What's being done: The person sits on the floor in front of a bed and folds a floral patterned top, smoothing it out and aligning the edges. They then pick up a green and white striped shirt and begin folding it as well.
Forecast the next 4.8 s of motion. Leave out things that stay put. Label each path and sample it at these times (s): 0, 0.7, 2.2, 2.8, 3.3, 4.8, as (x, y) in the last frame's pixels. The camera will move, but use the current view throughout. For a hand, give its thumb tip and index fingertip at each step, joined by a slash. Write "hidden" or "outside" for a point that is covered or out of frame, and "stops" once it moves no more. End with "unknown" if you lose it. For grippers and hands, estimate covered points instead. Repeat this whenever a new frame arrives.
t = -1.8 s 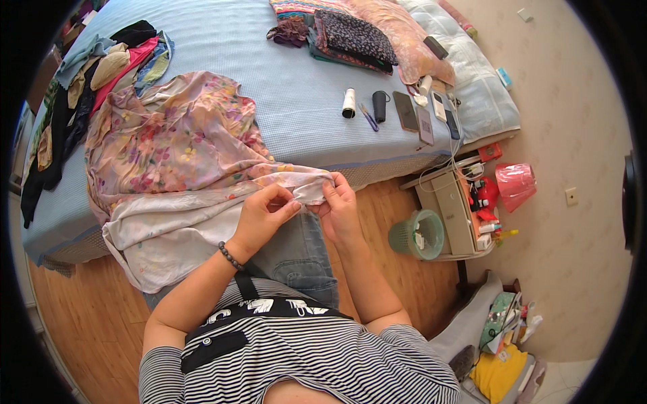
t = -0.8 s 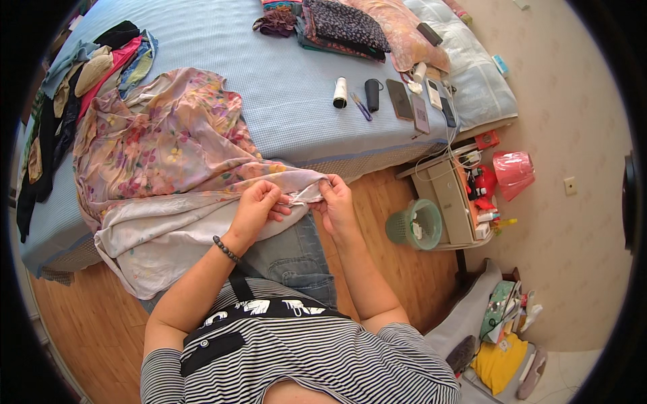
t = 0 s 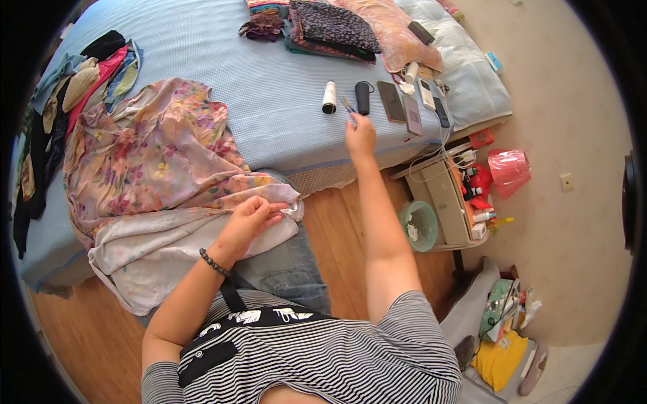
purple thread snips: (349, 111) (335, 157) (329, 173) (373, 102) (366, 150) (307, 212)
left hand: (269, 202)/(269, 212) (267, 205)/(266, 214) (270, 205)/(275, 206) (251, 214)/(260, 212) (261, 228)/(263, 221) (265, 205)/(267, 207)
right hand: (347, 122)/(349, 118) (339, 149)/(332, 146) (315, 163)/(315, 172) (357, 108)/(361, 112) (344, 151)/(340, 148) (289, 214)/(295, 207)

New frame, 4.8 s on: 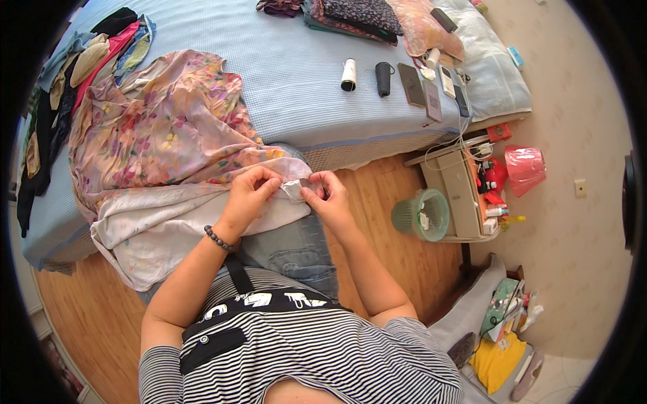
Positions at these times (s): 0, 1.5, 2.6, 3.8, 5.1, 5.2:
pink floral top: (169, 156) (168, 155) (165, 153) (157, 181) (153, 212) (163, 208)
purple thread snips: (321, 189) (310, 181) hidden (322, 98) stops
left hand: (277, 180)/(279, 182) (279, 182)/(282, 182) (247, 182)/(248, 173) (182, 272)/(182, 260) (97, 314)/(95, 308) (123, 329)/(118, 322)
right hand: (302, 191)/(308, 184) (284, 187)/(286, 189) (345, 137)/(346, 129) (275, 204)/(267, 184) (366, 191)/(364, 187) (363, 211)/(361, 207)

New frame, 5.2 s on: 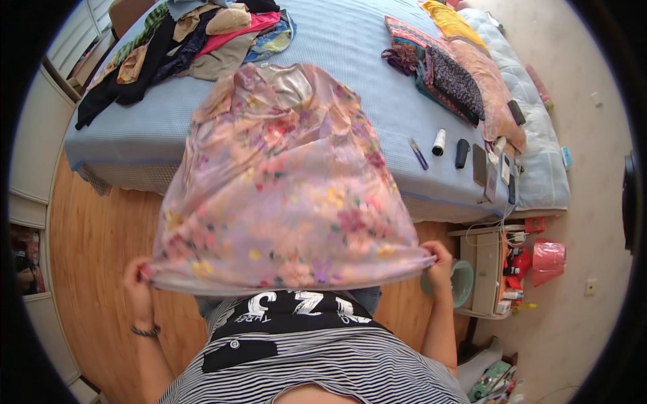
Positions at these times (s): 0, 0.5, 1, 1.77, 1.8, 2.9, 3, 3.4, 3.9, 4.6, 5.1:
pink floral top: (286, 184) (297, 184) (275, 185) (275, 181) (275, 181) (295, 188) (296, 189) (291, 192) (279, 178) (267, 165) (271, 170)
left hand: (154, 270)/(152, 261) (228, 124)/(224, 120) (151, 113)/(150, 115) (171, 139)/(170, 141) (170, 141)/(169, 142) (205, 126)/(205, 123) (205, 125)/(206, 123) (199, 127)/(200, 125) (213, 105)/(210, 100) (216, 77)/(216, 72) (183, 137)/(175, 140)
right hand: (422, 253)/(421, 249) (362, 123)/(368, 120) (349, 105)/(350, 102) (355, 123)/(353, 109) (355, 123)/(354, 107) (449, 138)/(445, 148) (457, 152)/(456, 160) (453, 156)/(455, 158) (319, 104)/(324, 97) (310, 71)/(314, 69) (339, 106)/(337, 94)

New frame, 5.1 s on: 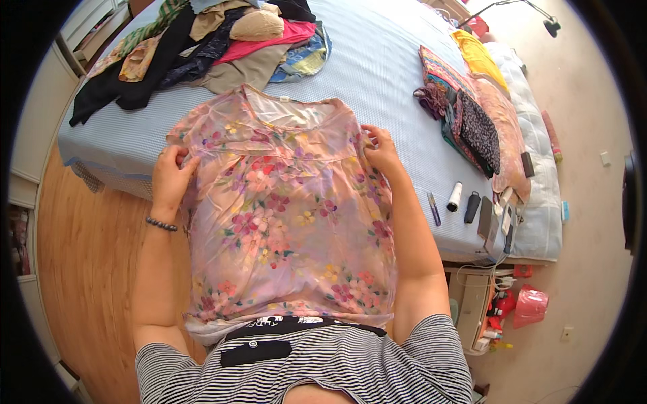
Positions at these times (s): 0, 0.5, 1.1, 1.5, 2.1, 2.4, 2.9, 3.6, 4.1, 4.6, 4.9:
pink floral top: (287, 210) (290, 213) (289, 214) (287, 214) (305, 206) (307, 206) (303, 206) (280, 216) stops
left hand: (192, 154)/(182, 155) (182, 143)/(177, 147) (172, 122)/(166, 107) (169, 127)/(155, 104) (343, 118)/(333, 121) (332, 102)/(329, 96) (272, 124)/(273, 107) (179, 179)/(174, 168) (174, 190)/(174, 197) (159, 193)/(162, 198) (151, 187)/(154, 185)
right hand: (365, 143)/(365, 130) (378, 140)/(380, 132) (389, 133)/(391, 134) (372, 130)/(378, 120) (381, 131)/(384, 121) (377, 139)/(382, 124) (388, 159)/(399, 149) (388, 193)/(392, 193) (392, 200)/(400, 198) (408, 193)/(410, 194) (412, 193)/(412, 188)

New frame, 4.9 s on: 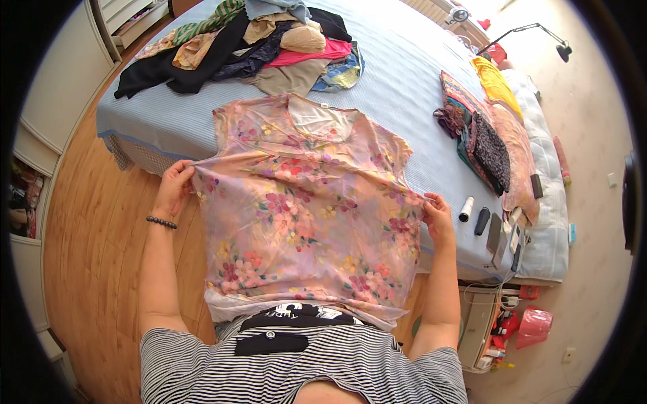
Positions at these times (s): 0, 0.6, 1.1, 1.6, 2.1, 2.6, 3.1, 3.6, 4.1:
pink floral top: (309, 210) (312, 220) (395, 97) (364, 100) (387, 48) (333, 147) (326, 174) stops
left hand: (191, 166)/(194, 165) (172, 106)/(176, 97) unknown
right hand: (426, 200)/(427, 196) (450, 188)/(456, 176) (579, 153)/(583, 132) (534, 128)/(535, 119) (529, 138)/(531, 129) (434, 213)/(435, 207) (436, 239)/(436, 236) (429, 161)/(436, 163) (402, 169)/(407, 164)

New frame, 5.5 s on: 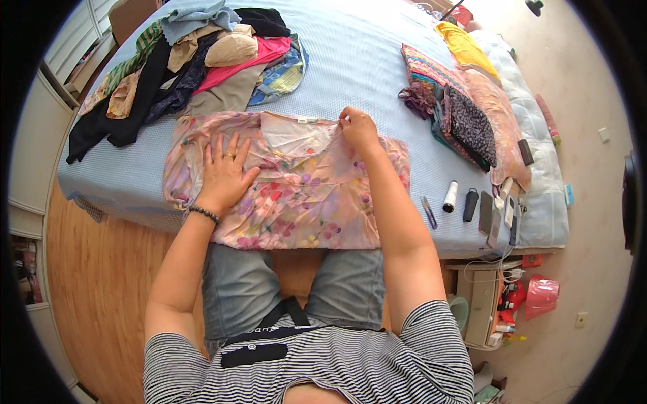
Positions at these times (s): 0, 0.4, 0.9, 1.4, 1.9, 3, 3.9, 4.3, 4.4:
purple thread snips: (429, 213) (429, 213) (429, 213) (429, 213) (429, 213) (429, 213) (428, 212) (428, 194) hidden
left hand: (253, 170)/(246, 141) (192, 151)/(186, 152) (186, 135)/(183, 134) (186, 128)/(188, 133) (283, 159)/(285, 153) (304, 146)/(298, 146) (294, 145)/(292, 150) stops
right hand: (342, 123)/(340, 119) (341, 156)/(335, 147) (329, 147)/(329, 143) (315, 153)/(315, 151) (318, 152)/(320, 151) (321, 147)/(324, 148) (437, 216)/(440, 212) (424, 200)/(424, 194) (391, 187)/(390, 176)

